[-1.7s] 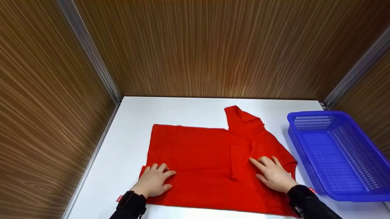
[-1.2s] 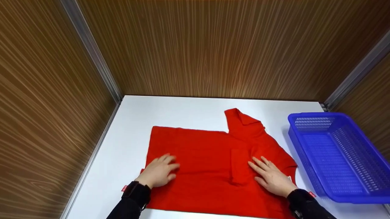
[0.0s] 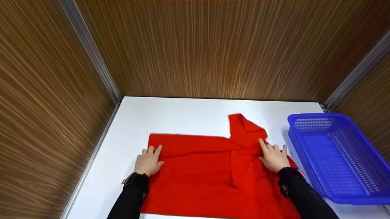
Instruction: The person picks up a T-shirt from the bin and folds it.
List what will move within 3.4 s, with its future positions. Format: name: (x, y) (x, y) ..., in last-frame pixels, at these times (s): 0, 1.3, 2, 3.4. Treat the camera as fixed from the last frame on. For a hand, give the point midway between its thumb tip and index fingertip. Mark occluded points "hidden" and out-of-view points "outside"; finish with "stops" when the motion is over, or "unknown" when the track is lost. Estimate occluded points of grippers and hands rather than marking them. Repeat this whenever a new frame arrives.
left hand: (166, 153) (164, 157) (161, 147) (160, 144)
right hand: (263, 148) (260, 145) (260, 144) (273, 129)

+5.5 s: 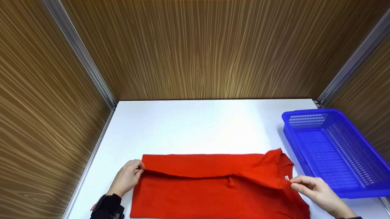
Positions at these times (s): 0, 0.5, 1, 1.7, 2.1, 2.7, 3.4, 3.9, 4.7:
red T-shirt: (216, 185) (216, 187) (217, 186) (218, 181) (205, 173) (205, 172) (211, 155) (214, 148) (215, 145)
left hand: (147, 169) (151, 174) (167, 171) (170, 174) (183, 180) (194, 185) (213, 190) (218, 182) (200, 182)
right hand: (293, 184) (277, 189) (250, 198) (247, 166) (215, 165) (211, 171) (215, 153) (219, 159) (230, 179)

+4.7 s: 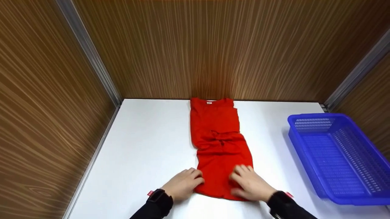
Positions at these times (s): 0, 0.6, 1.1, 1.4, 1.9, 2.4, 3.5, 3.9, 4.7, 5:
left hand: (203, 183) (204, 182) (207, 177) (210, 176) (204, 170) (199, 178) (207, 143) (204, 136) (208, 174) (201, 182)
right hand: (233, 181) (246, 181) (250, 181) (242, 178) (250, 178) (254, 182) (243, 146) (240, 140) (228, 173) (234, 185)

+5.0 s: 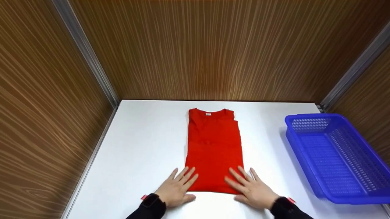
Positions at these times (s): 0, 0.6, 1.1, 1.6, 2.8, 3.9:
red T-shirt: (214, 152) (214, 152) (214, 148) (212, 151) (215, 178) (216, 175)
left hand: (200, 183) (192, 182) (193, 175) (190, 161) (194, 158) (204, 170)
right hand: (233, 185) (243, 186) (246, 177) (240, 179) (241, 160) (237, 160)

